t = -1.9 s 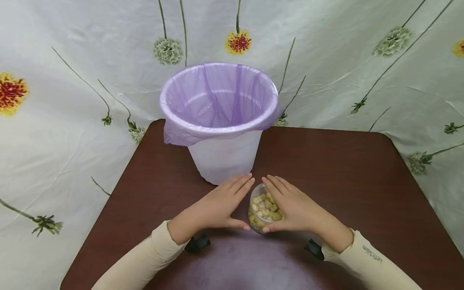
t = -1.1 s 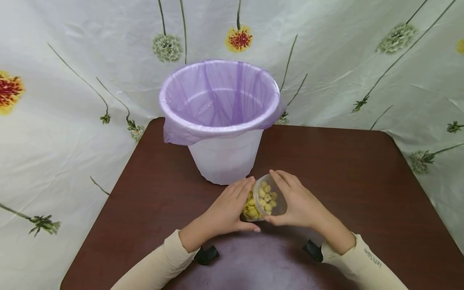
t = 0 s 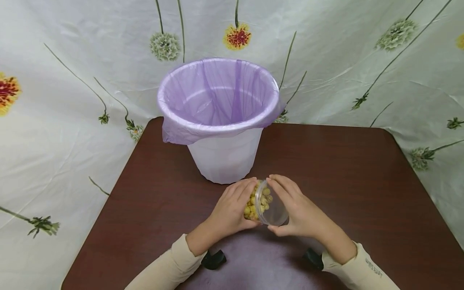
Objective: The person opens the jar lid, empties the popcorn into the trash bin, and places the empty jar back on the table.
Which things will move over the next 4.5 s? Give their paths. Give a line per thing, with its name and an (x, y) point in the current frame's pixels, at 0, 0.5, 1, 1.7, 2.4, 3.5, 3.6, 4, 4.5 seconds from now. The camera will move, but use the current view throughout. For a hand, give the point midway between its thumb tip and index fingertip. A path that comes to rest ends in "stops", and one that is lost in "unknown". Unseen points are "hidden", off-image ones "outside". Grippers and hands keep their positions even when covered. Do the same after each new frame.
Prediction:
right hand: (259, 203) (261, 196) (261, 199) (261, 196) (260, 200) (262, 192) (261, 193) (260, 204) (261, 193)

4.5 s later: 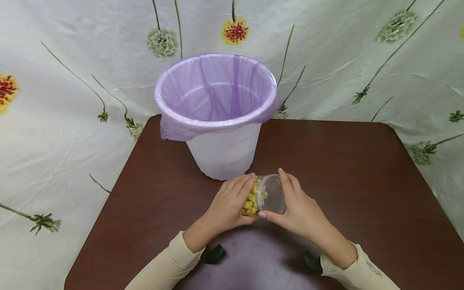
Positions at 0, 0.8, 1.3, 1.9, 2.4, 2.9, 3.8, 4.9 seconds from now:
clear round jar lid: (273, 196) (274, 197) (273, 199) (289, 191) (308, 185) (311, 189) stops
right hand: (260, 189) (261, 196) (257, 199) (276, 190) (294, 181) (298, 186) (297, 179) (277, 99)

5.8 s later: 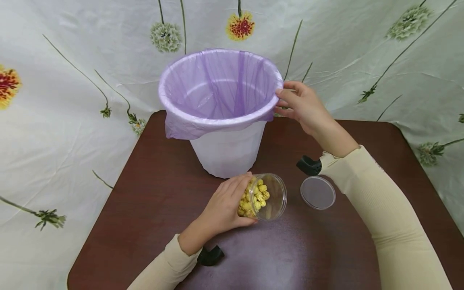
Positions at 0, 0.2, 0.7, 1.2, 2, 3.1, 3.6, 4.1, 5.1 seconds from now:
clear plastic jar: (260, 197) (259, 195) (248, 185) (227, 159) (196, 66) (202, 23) (204, 38) (201, 45) (209, 48)
yellow popcorn: (254, 198) (253, 196) (245, 185) (226, 165) (201, 83) (194, 27) (204, 48) (212, 64) hidden
left hand: (246, 199) (244, 196) (231, 187) (206, 166) (179, 77) (195, 13) (197, 33) (194, 33) (205, 21)

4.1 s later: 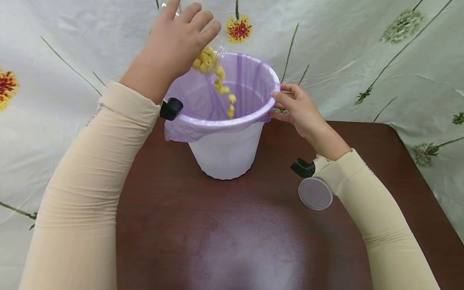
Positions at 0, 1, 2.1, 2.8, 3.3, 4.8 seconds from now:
clear plastic jar: (199, 48) (207, 51) (212, 43) (231, 48) (266, 79) (268, 187)
left hand: (192, 36) (202, 25) (200, 43) (215, 47) (244, 80) (250, 185)

